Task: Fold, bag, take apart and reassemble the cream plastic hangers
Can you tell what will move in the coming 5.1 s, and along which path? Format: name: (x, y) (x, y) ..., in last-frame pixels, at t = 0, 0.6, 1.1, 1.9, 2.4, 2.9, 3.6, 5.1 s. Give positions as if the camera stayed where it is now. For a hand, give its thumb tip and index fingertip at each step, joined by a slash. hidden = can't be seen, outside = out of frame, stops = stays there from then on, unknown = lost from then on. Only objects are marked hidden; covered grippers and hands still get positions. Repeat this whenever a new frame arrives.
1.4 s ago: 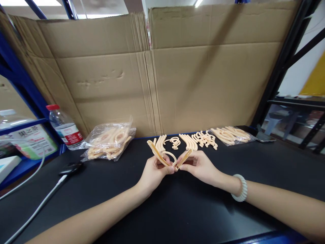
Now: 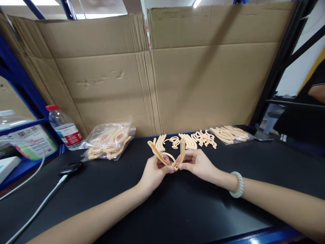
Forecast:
cream hanger arm with hook: (160, 157) (162, 155) (164, 156) (173, 172) (172, 167) (170, 163) (166, 164) (166, 164)
cream plastic hanger arm: (182, 155) (184, 146) (189, 159) (199, 168) (197, 163) (195, 160) stops
left hand: (176, 169)/(168, 164) (178, 162)/(168, 161) (162, 152)/(162, 152) (157, 173)/(157, 174) (158, 167)/(156, 168) (157, 163)/(157, 165) (153, 149)/(154, 150) (154, 154)/(156, 157)
right hand: (178, 168)/(176, 164) (175, 164)/(178, 159) (200, 159)/(198, 155) (212, 168)/(211, 166) (209, 164)/(208, 163) (207, 160)/(206, 160) (203, 152)/(205, 155) (176, 128)/(175, 130)

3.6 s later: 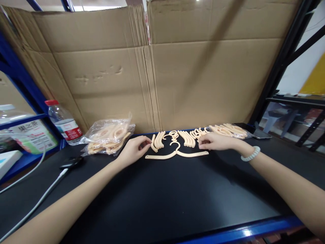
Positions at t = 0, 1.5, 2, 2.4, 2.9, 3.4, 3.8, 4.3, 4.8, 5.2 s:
cream plastic hanger arm: (153, 142) (150, 142) (147, 138) (162, 142) (158, 151) (158, 156) (158, 156) (159, 156) (159, 155) (161, 158)
cream plastic hanger hook: hidden (168, 125) (186, 135) (181, 132) (189, 143) (185, 148) (185, 148) (183, 149) stops
left hand: (151, 145)/(152, 146) (152, 150)/(154, 153) (151, 142)/(155, 142) (166, 151)/(162, 146) (169, 155)/(166, 151) (172, 158)/(167, 158) (171, 158)/(166, 158) (172, 159)/(167, 158) (172, 159)/(167, 158) (173, 160)/(169, 161)
right hand: (200, 149)/(202, 151) (174, 125)/(173, 126) (190, 130)/(189, 131) (184, 144)/(187, 143) (183, 146)/(184, 146) (180, 152)/(180, 154) (180, 151)/(181, 155) (179, 152)/(180, 156) stops

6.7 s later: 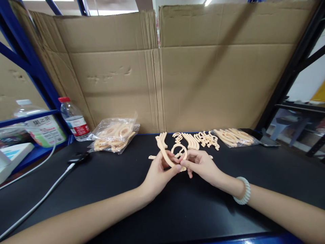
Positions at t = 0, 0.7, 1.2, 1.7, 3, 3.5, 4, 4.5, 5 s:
cream plastic hanger arm: (166, 157) (165, 155) (164, 153) (163, 152) (163, 153) (163, 153) (163, 152) (163, 152) (162, 145)
cream plastic hanger hook: (181, 147) (177, 146) (177, 144) (175, 144) (173, 149) (174, 148) (175, 146) (177, 143) (184, 130)
cream plastic hanger arm: (187, 140) (187, 139) (193, 135) (190, 142) (188, 149) (189, 150) (188, 150) (189, 148) (199, 148)
left hand: (182, 164)/(173, 157) (182, 163)/(174, 159) (180, 161)/(175, 159) (181, 163)/(176, 159) (182, 167)/(172, 162) (181, 167)/(172, 162) (181, 167)/(172, 162) (181, 164)/(172, 161) (164, 144)/(159, 143)
right hand: (181, 162)/(181, 163) (190, 148)/(185, 149) (196, 135)/(190, 135) (192, 144)/(190, 143) (182, 164)/(181, 159) (182, 166)/(181, 160) (181, 167)/(182, 162) (180, 166)/(183, 162) (200, 150)/(201, 147)

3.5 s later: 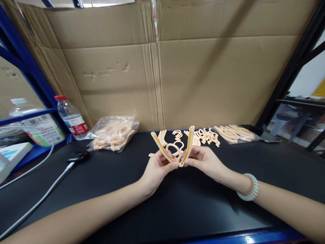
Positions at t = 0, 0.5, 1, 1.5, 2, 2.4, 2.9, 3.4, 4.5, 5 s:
cream plastic hanger arm: (163, 150) (163, 150) (162, 149) (161, 143) (165, 156) stops
cream plastic hanger hook: (174, 146) (175, 144) (176, 141) (183, 127) (180, 141) stops
cream plastic hanger arm: (189, 147) (188, 147) (189, 145) (199, 145) (196, 155) stops
left hand: (181, 164)/(172, 159) (181, 164)/(172, 160) (181, 162)/(172, 158) (163, 141)/(158, 140) (161, 161)/(158, 157) (163, 160)/(161, 161) (161, 157)/(162, 156) (159, 160)/(161, 156) (160, 158)/(162, 155) (160, 152)/(160, 152)
right hand: (182, 163)/(181, 158) (181, 165)/(182, 160) (180, 164)/(183, 159) (200, 147)/(201, 144) (202, 158)/(203, 155) (202, 157)/(204, 157) (212, 144)/(209, 149) (216, 141)/(212, 141) (216, 144)/(216, 141) (213, 142)/(212, 142)

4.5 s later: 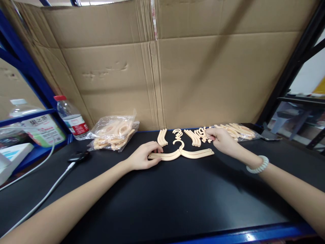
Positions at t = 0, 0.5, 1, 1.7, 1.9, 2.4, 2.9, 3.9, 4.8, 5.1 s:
cream plastic hanger arm: (159, 137) (159, 137) (159, 137) (159, 137) (159, 137) (159, 137) (157, 137) (153, 135) (166, 145) (166, 151)
cream plastic hanger hook: hidden hidden hidden hidden hidden hidden (177, 131) (179, 121) (193, 137) (193, 136)
left hand: (160, 157)/(162, 154) (160, 151)/(161, 152) (160, 150)/(164, 143) (156, 145)/(161, 142) (155, 145)/(161, 142) (154, 145)/(161, 143) (153, 145)/(161, 146) (153, 143)/(156, 146) (176, 158)/(169, 147) (179, 160)/(172, 155)
right hand: (217, 142)/(216, 139) (214, 140)/(212, 140) (209, 136)/(204, 140) (210, 138)/(205, 140) (211, 139)/(210, 142) (208, 140)/(208, 142) (194, 137)/(211, 141) (179, 125)/(178, 127) (182, 150)/(191, 142) (183, 151)/(189, 145)

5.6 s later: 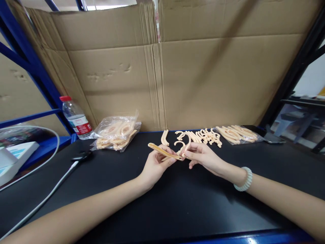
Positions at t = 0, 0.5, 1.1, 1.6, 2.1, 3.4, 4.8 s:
cream plastic hanger arm: (165, 152) (166, 155) (165, 153) (164, 151) (161, 151) (158, 152) (159, 155)
cream plastic hanger hook: (188, 140) (185, 142) (186, 143) (187, 144) (180, 141) (175, 142) (169, 150)
cream plastic hanger arm: hidden (190, 136) (190, 136) (190, 136) (190, 136) (192, 139) (189, 143)
left hand: (178, 158)/(171, 155) (179, 160)/(172, 157) (180, 161)/(172, 157) (180, 160)/(171, 155) (181, 159)/(177, 156) (181, 159)/(176, 157) (181, 164)/(177, 162)
right hand: (183, 154)/(184, 156) (181, 157)/(184, 158) (180, 158)/(185, 158) (181, 157)/(185, 158) (193, 136)/(189, 142) (197, 131)/(194, 133) (181, 159)/(180, 156)

